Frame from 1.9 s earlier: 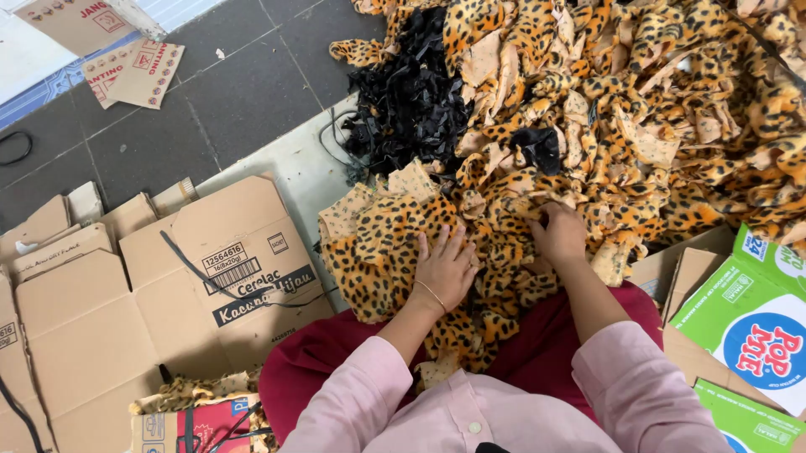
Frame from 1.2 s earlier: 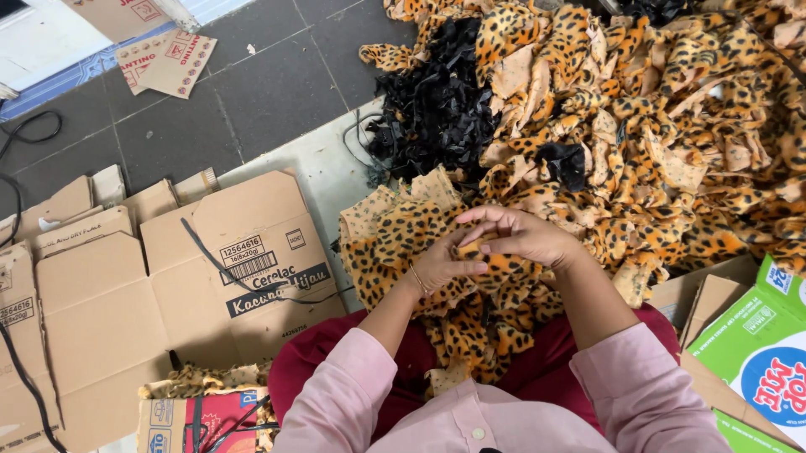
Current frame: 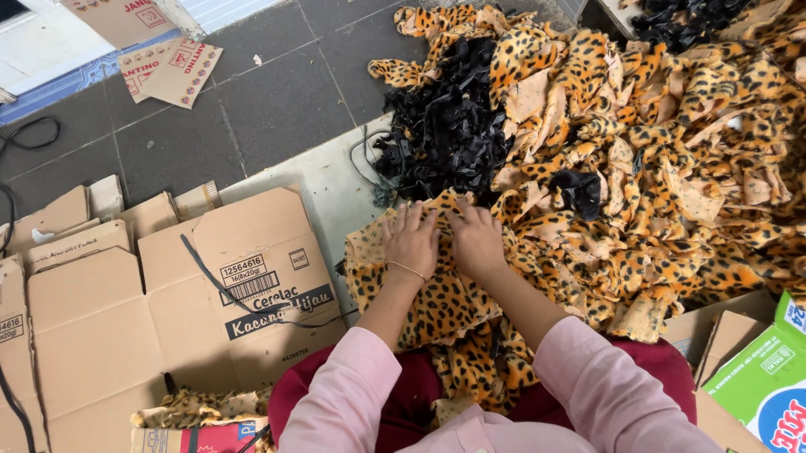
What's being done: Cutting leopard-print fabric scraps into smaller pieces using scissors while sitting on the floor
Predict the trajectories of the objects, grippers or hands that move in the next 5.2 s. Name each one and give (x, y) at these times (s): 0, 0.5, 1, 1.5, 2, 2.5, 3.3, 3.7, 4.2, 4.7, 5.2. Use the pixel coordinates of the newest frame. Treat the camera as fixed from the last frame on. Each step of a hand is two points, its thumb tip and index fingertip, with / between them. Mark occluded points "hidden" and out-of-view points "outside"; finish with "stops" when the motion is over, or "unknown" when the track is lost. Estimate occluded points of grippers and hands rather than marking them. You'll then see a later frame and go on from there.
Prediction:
leopard-print fabric scrap: hidden hidden (531, 226) (477, 247) (409, 246) (394, 245) (408, 232) (408, 232) (408, 232) (408, 232) hidden
leopard-print fabric scrap: hidden hidden hidden hidden hidden hidden (571, 236) (596, 239) (546, 244) (464, 244) (405, 262)
left hand: (436, 230)/(433, 214) (468, 247)/(470, 223) (557, 261)/(548, 250) (484, 237)/(474, 232) (379, 242)/(361, 239) (356, 253)/(346, 246) (509, 286)/(517, 274) (524, 298)/(534, 280) (532, 267)/(530, 230) (445, 259)/(441, 223) (377, 236)/(386, 234)
right hand: (459, 232)/(448, 215) (479, 239)/(472, 227) (546, 237)/(546, 227) (510, 271)/(508, 258) (425, 249)/(438, 242) (412, 228)/(411, 224) (576, 234)/(584, 220) (607, 245)/(617, 243) (549, 253)/(561, 219) (472, 242)/(471, 222) (424, 265)/(404, 248)

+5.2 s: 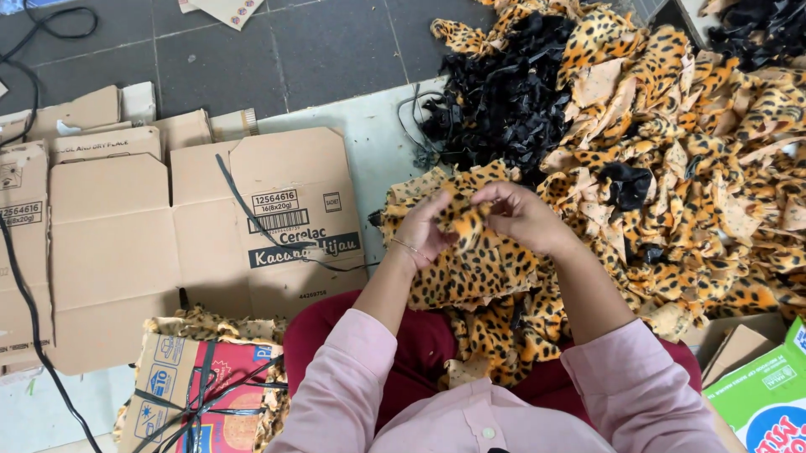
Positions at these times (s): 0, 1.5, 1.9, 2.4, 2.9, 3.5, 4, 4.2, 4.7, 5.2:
green and white Pop Mie cardboard piece: (771, 403) (771, 403) (771, 403) (771, 403) (771, 403) (771, 403) (768, 397) (765, 398) (763, 422) (615, 300)
leopard-print fabric scrap: (463, 220) (437, 190) stops
left hand: (447, 187)/(449, 189) (442, 223)/(439, 195) (439, 229)/(437, 201) (443, 231)/(440, 203) (491, 264)/(478, 228) (661, 332)/(690, 295) (780, 409)/(753, 357) (763, 397)/(728, 347) (783, 373)/(777, 362) (574, 265)/(576, 254)
right hand: (490, 224)/(475, 203) (448, 211)/(449, 187) (440, 219)/(445, 193) (442, 224)/(446, 198) (513, 269)/(510, 247) (664, 320)/(677, 307) (750, 401)/(772, 395) outside outside (702, 344)/(720, 307)

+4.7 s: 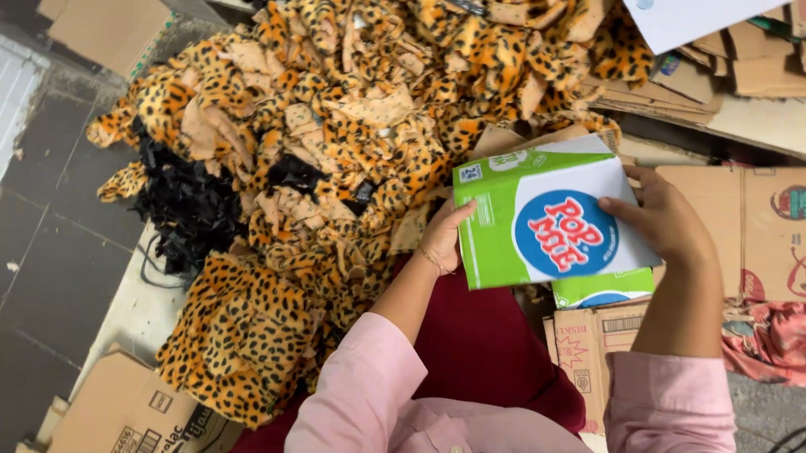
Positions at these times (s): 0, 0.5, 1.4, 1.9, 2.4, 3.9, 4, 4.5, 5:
green and white Pop Mie cardboard piece: (552, 211) (375, 254) (235, 338) (234, 346) stops
long leopard-print strip with beige backing: hidden hidden hidden hidden hidden (327, 207) (330, 202) (294, 260) (260, 322)
left hand: (475, 203)/(480, 190) (292, 288)/(292, 274) (177, 404)/(160, 399) (175, 407)/(159, 399) (234, 365)/(200, 345) (330, 293)/(311, 252) (341, 291)/(328, 253) (284, 270)/(283, 260) (226, 352)/(217, 338)
right hand: (602, 201)/(615, 170) (390, 262)/(382, 217) (262, 323)/(249, 296) (266, 333)/(256, 301) (243, 362)/(209, 332) (324, 214)/(327, 189) (323, 210)/(324, 187) (281, 323)/(276, 319) (265, 286)/(276, 271)

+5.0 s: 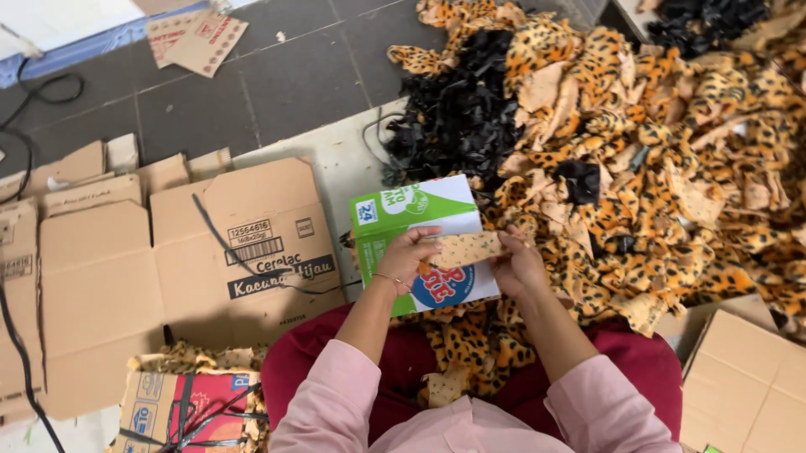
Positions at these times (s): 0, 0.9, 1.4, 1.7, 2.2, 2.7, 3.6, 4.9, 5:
long leopard-print strip with beige backing: (461, 249) (409, 199) (418, 195) stops
long leopard-print strip with beige backing: hidden hidden hidden hidden (570, 232) (545, 233) (411, 220) (419, 212) (419, 212)
left hand: (441, 250)/(436, 232) (362, 211)/(360, 203) (369, 206)/(362, 192) (481, 220)/(482, 198) (550, 271)/(555, 253) (560, 225)/(549, 234) (369, 219)/(363, 212) (450, 223)/(454, 208) (479, 232)/(484, 216)
right hand: (502, 232)/(507, 227) (452, 182)/(455, 173) (484, 183)/(481, 180) (533, 205)/(533, 204) (579, 227)/(583, 229) (569, 243)/(568, 237) (450, 210)/(454, 195) (537, 217)/(538, 210) (558, 220)/(557, 214)

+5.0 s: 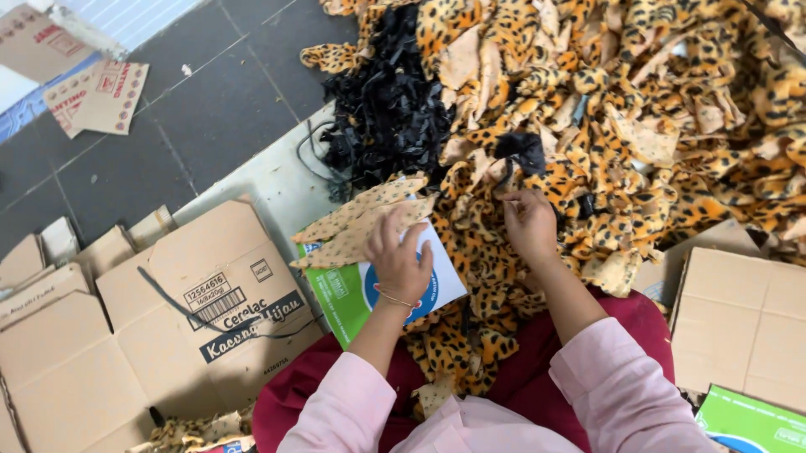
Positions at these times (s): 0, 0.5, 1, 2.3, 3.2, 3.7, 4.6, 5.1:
long leopard-print strip with beige backing: hidden (498, 189) (497, 201) (377, 266) (376, 264) (378, 260) (369, 266) (369, 266)
wide leopard-print scrap with beige backing: hidden hidden hidden hidden hidden (499, 211) (467, 252) (451, 290)
left hand: (426, 243)/(425, 226) (508, 223)/(508, 212) (495, 198)/(496, 194) (331, 291)/(328, 280) (318, 292)/(308, 279) (403, 263)/(397, 243) (418, 234)/(458, 241) (444, 300)/(442, 283)
right hand: (507, 205)/(505, 199) (511, 195)/(506, 183) (529, 212)/(519, 198) (417, 247)/(423, 239) (436, 232)/(443, 222) (500, 214)/(496, 206) (472, 305)/(458, 302) (463, 289)/(477, 259)

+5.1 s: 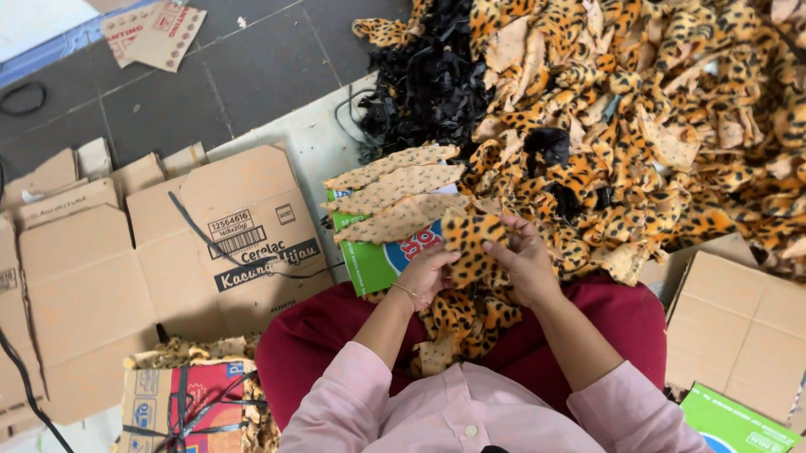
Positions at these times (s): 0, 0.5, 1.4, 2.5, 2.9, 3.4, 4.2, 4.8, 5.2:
wide leopard-print scrap with beige backing: (471, 245) (426, 242) (437, 239) (422, 235) (425, 233) (434, 248) (414, 264) (386, 257) (385, 261)
left hand: (463, 253)/(461, 242) (425, 244)/(413, 239) (414, 252)/(410, 244) (420, 240)/(406, 204) (416, 258)/(397, 227) (406, 267)/(393, 240) (384, 277)/(375, 254) (351, 269)/(341, 252) (347, 277)/(339, 258)
right hand: (485, 241)/(501, 220) (444, 258)/(440, 247) (460, 240)/(468, 217) (425, 240)/(424, 229) (456, 217)/(459, 218) (470, 248)/(478, 232) (449, 266)/(449, 246) (423, 259)/(426, 236) (424, 261)/(422, 239)

